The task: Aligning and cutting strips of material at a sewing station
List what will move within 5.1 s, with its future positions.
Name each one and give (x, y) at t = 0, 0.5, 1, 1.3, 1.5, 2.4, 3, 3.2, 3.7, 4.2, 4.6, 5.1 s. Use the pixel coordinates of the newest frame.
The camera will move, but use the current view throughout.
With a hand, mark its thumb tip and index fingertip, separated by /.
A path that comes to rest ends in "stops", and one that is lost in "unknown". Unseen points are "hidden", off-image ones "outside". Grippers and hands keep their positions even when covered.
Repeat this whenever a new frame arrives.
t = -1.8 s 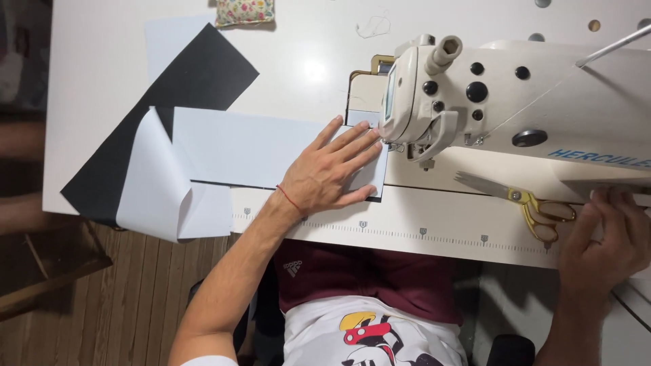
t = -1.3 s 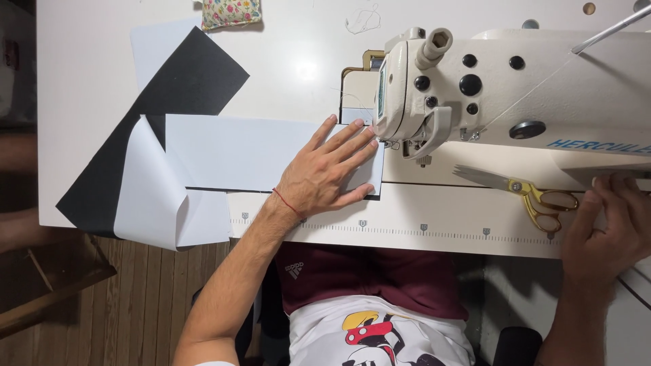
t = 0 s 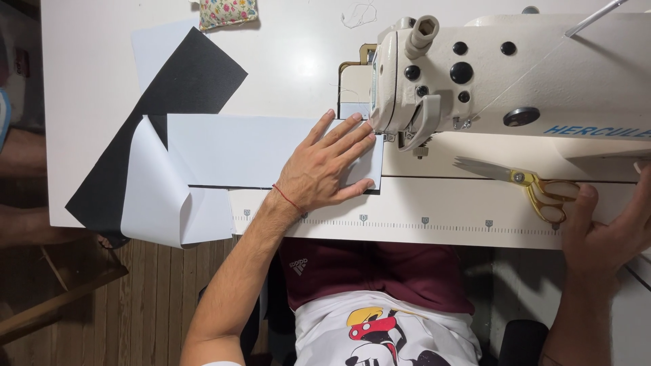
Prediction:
joined white and black fabric strip: (244, 153) (244, 148) (244, 128) (244, 123) (244, 124) (242, 108) (244, 96) (244, 96) (244, 88) stops
left hand: (374, 183)/(375, 135) (375, 177)/(374, 128) (374, 156)/(369, 112) (375, 153)/(370, 106) (374, 152)/(374, 105) (374, 132)/(381, 84) (371, 117)/(381, 77) (371, 118)/(382, 75) (373, 112)/(384, 69) (371, 116)/(383, 77) (374, 118)/(371, 89) (374, 87)/(368, 51)
right hand: (591, 184)/(648, 166) (590, 184)/(647, 167) (589, 185)/(646, 165) (589, 186)/(644, 167) (589, 185)/(645, 167) (589, 184)/(643, 165) (589, 185)/(644, 165) (588, 185)/(643, 166) (595, 186)/(603, 171) (590, 183)/(602, 169) (597, 206)/(617, 195) (558, 216)/(563, 192)

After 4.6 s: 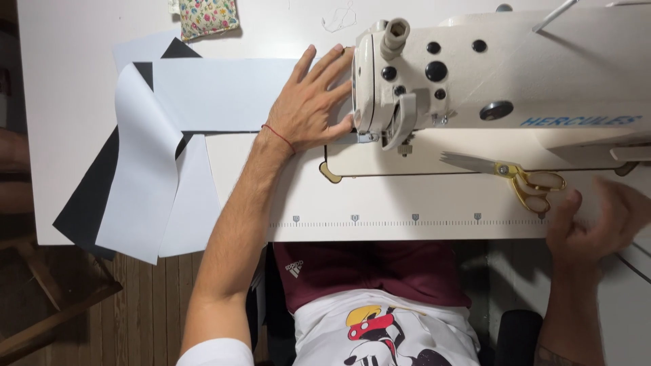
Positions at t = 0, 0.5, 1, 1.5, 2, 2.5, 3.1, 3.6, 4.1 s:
joined white and black fabric strip: (229, 97) (230, 97) (230, 99) (165, 135) (155, 140) (188, 159) (195, 158) (199, 157) (193, 159)
gold-handled scissors: (507, 169) (506, 171) (498, 175) (367, 227) (321, 144) (356, 213) (304, 110) (312, 86) (371, 203)
left hand: (358, 117)/(353, 90) (357, 87)/(348, 53) (350, 67)/(337, 58) (257, 60)/(249, 55) (243, 59)/(238, 55) (287, 68)/(286, 69) (281, 51)/(282, 49) outside/(268, 2) (286, 119)/(244, 73)
right hand: (577, 192)/(594, 180) (542, 204)/(545, 180) (524, 206)/(542, 169) (392, 248)/(366, 258) (326, 156)/(319, 174) (389, 229)/(340, 243) (316, 120)/(294, 145) (298, 113)/(299, 124) (390, 238)/(383, 209)

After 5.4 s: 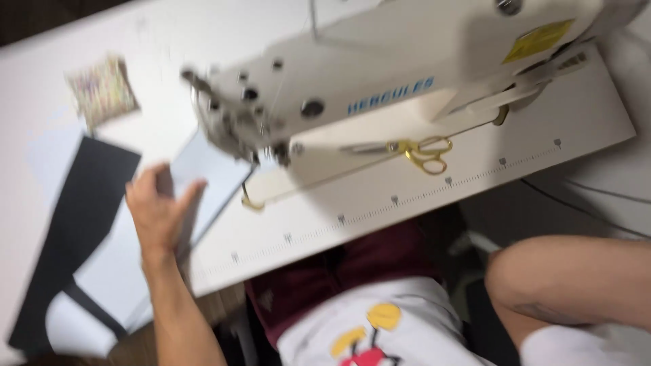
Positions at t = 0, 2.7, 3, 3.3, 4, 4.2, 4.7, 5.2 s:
joined white and black fabric strip: (140, 249) (95, 260) (160, 258) (174, 259) (273, 300) (193, 317) (175, 230) (174, 239)
left hand: (203, 185)/(170, 169) (75, 215)/(65, 225) (126, 304)/(143, 249) (202, 293)/(154, 255) (221, 328)/(206, 352) (107, 356)/outside (137, 199)/(115, 176) (282, 217)/(279, 182)

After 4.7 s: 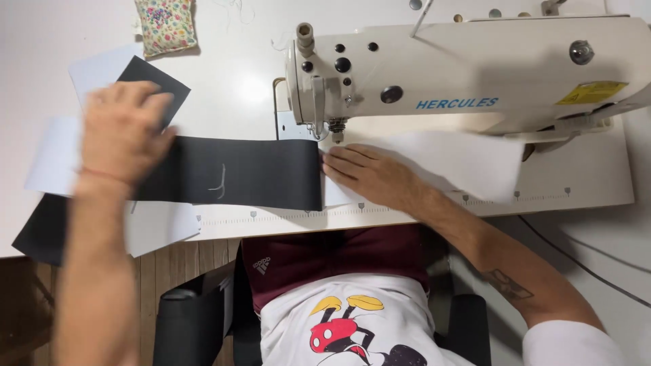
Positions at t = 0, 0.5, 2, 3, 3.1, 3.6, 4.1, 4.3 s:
joined white and black fabric strip: (214, 173) (213, 181) (215, 186) (213, 177) (212, 172) (209, 163) stops
left hand: (184, 133)/(169, 106) (315, 189)/(323, 155) (291, 110)/(287, 114) (318, 187)/(316, 148) (317, 184)/(316, 143) (314, 177)/(313, 135) stops
right hand: (349, 172)/(326, 169) (324, 191)/(316, 174) (319, 188)/(318, 167) (315, 183)/(315, 153) (314, 177)/(316, 148) (309, 169)/(311, 140) stops

